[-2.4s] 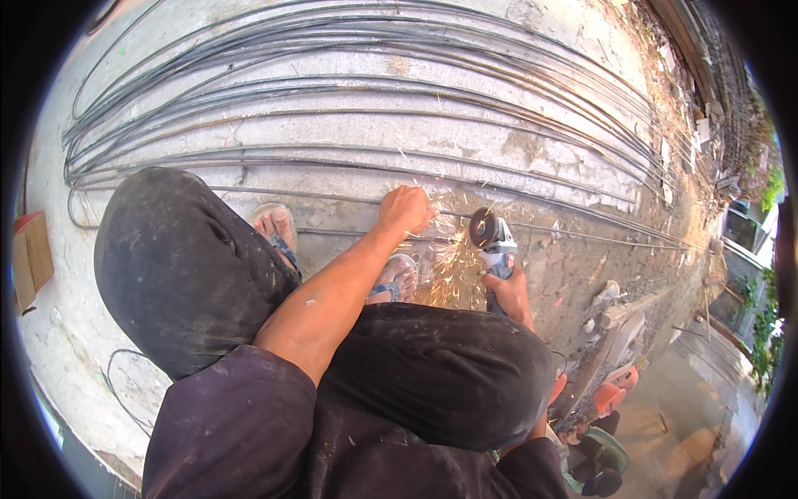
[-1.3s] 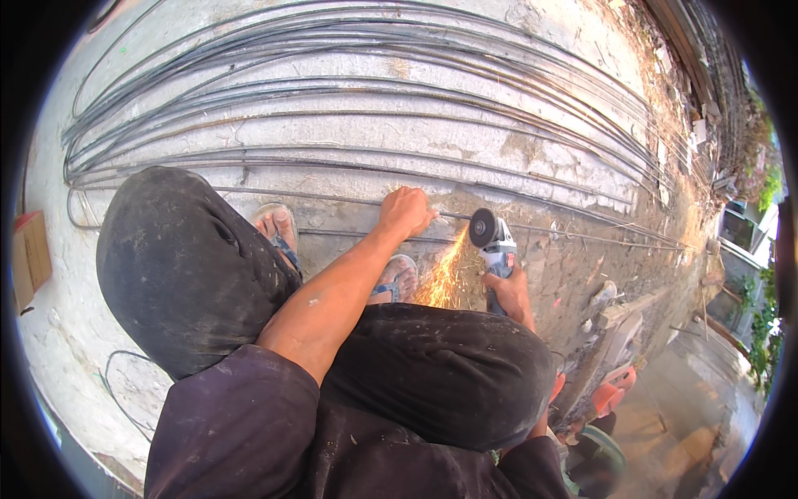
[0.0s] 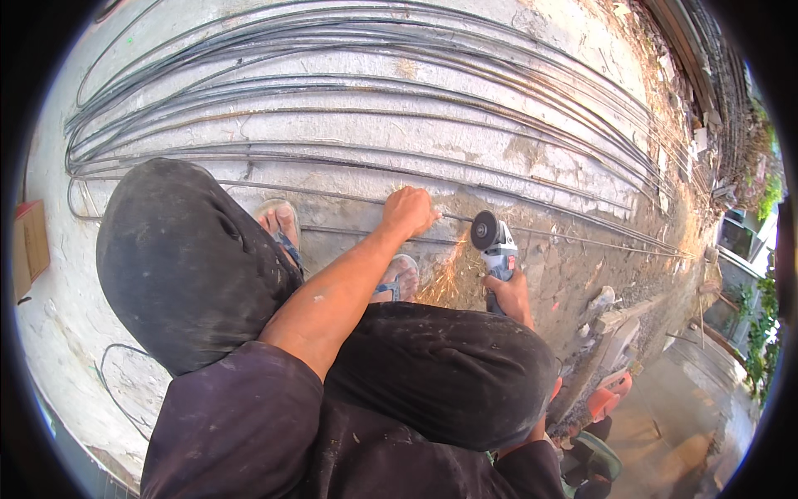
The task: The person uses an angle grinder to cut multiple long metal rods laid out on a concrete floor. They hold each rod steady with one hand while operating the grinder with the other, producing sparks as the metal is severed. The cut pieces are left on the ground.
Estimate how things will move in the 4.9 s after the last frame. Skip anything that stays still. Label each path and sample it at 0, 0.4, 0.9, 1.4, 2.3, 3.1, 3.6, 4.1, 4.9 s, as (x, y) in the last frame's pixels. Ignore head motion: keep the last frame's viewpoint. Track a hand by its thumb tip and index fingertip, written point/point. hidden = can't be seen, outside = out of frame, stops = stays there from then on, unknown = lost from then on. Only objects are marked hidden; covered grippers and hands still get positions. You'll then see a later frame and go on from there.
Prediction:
angle grinder: (499, 254) (497, 258) (498, 255) (495, 261) (553, 282) (507, 257) (499, 247) (503, 235) (501, 231)
long bent metal rod: (372, 201) (371, 202) (372, 202) (371, 202) (357, 208) stops
long bent metal rod: (391, 168) (391, 168) (391, 168) (391, 168) (395, 171) (398, 192) stops
left hand: (438, 216)/(422, 214) (438, 216)/(420, 216) (438, 216)/(422, 213) (438, 219)/(421, 217) (425, 180)/(422, 169) (436, 200)/(412, 202) stops
right hand: (487, 279)/(494, 273) (485, 282)/(491, 277) (486, 278)/(493, 274) (486, 285)/(492, 279) (536, 292)/(535, 291) (496, 278)/(503, 268) (488, 267)/(496, 258) (492, 256)/(499, 249) (493, 254)/(498, 247)

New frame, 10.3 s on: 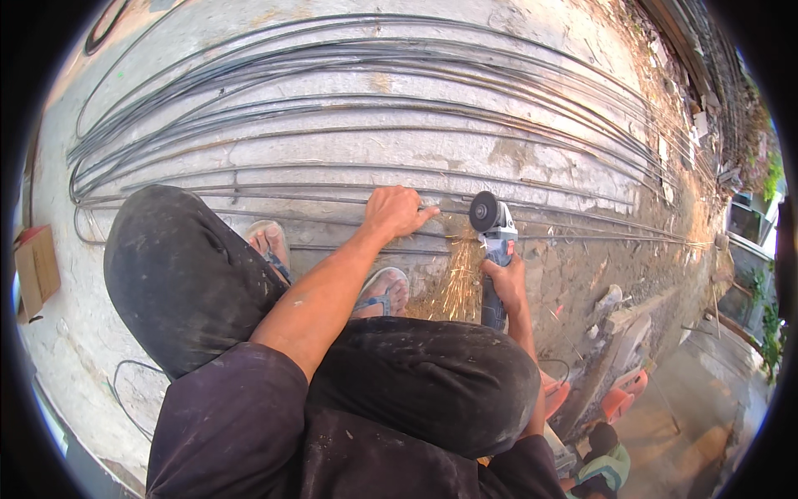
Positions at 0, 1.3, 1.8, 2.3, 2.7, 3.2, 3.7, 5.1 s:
angle grinder: (497, 242) (498, 250) (500, 246) (500, 251) (499, 249) (500, 262) (552, 303) (545, 321)
long bent metal rod: (393, 206) (393, 209) (392, 208) (392, 209) (392, 210) (394, 214) (399, 228) hidden
long bent metal rod: hidden hidden hidden hidden hidden hidden (412, 186) (375, 176)
left hand: (437, 212)/(409, 216) (436, 216)/(408, 219) (437, 216)/(409, 219) (438, 217)/(410, 218) (437, 218)/(410, 218) (436, 223)/(410, 222) (477, 154)/(438, 161) (403, 180)/(395, 169)
right hand: (485, 264)/(489, 257) (487, 273)/(491, 267) (490, 269)/(494, 266) (488, 275)/(493, 272) (488, 271)/(492, 270) (490, 284)/(495, 277) (530, 319)/(528, 314) (530, 326)/(526, 321)

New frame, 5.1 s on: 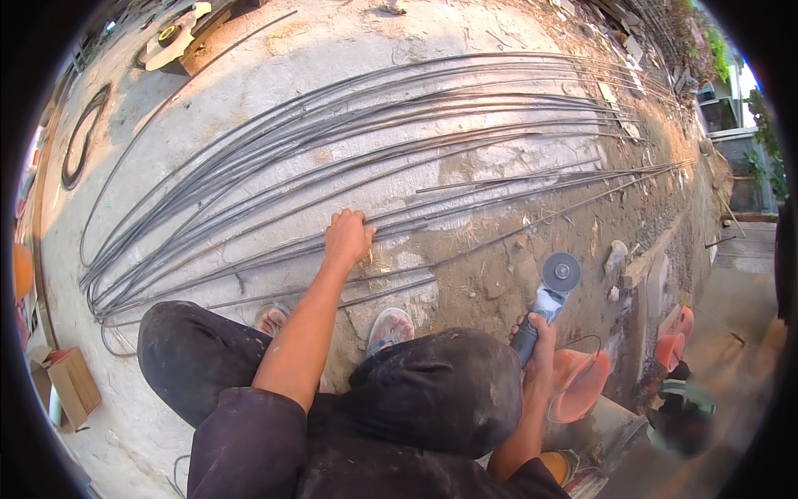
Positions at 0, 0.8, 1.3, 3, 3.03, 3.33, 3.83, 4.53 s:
angle grinder: (547, 302) (525, 316) (513, 311) (508, 315) (510, 315) (516, 316) (516, 306) (500, 301)
right hand: (533, 312)/(530, 309) (509, 331)/(509, 329) (498, 326)/(498, 325) (493, 333)/(494, 331) (494, 332)/(495, 331) (501, 332)/(500, 331) (501, 325)/(499, 324) (487, 320)/(488, 317)

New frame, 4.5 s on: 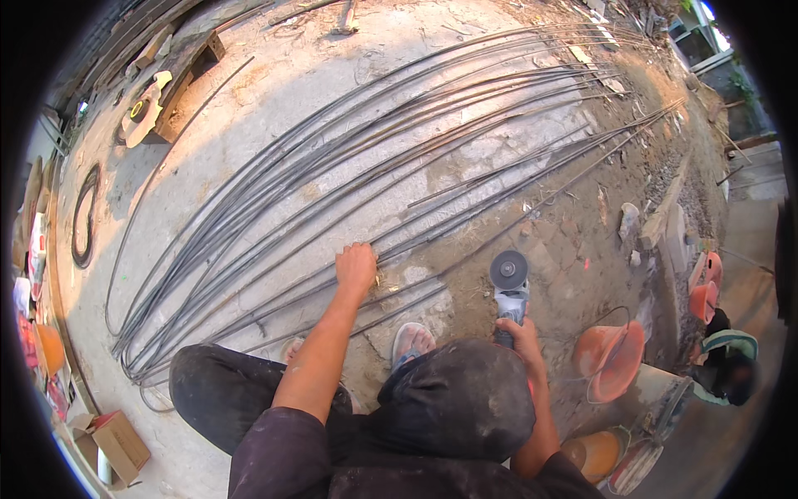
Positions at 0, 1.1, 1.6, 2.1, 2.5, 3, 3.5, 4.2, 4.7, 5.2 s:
angle grinder: (510, 299) (516, 304) (502, 293) (473, 257) (475, 252) (463, 243) (452, 240) (458, 246) (475, 257) (475, 245)
long bent metal rod: (355, 262) (358, 266) (364, 271) (366, 273) (368, 275) (367, 274) (361, 274) (363, 274) (368, 272) (369, 271)
left hand: (377, 259)/(366, 255) (376, 261)/(372, 253) (385, 264)/(376, 263) (396, 256)/(379, 274) (398, 257)/(381, 274) (394, 260)/(377, 272) (389, 267)/(370, 272) (391, 265)/(373, 271) (399, 262)/(379, 273) (402, 261)/(383, 272)
right hand: (500, 321)/(502, 317) (505, 327)/(507, 321) (493, 316)/(495, 309) (471, 280)/(479, 267) (474, 274)/(482, 261) (463, 270)/(475, 253) (453, 267)/(469, 247) (459, 269)/(474, 255) (476, 280)/(483, 270) (476, 267)/(482, 257)

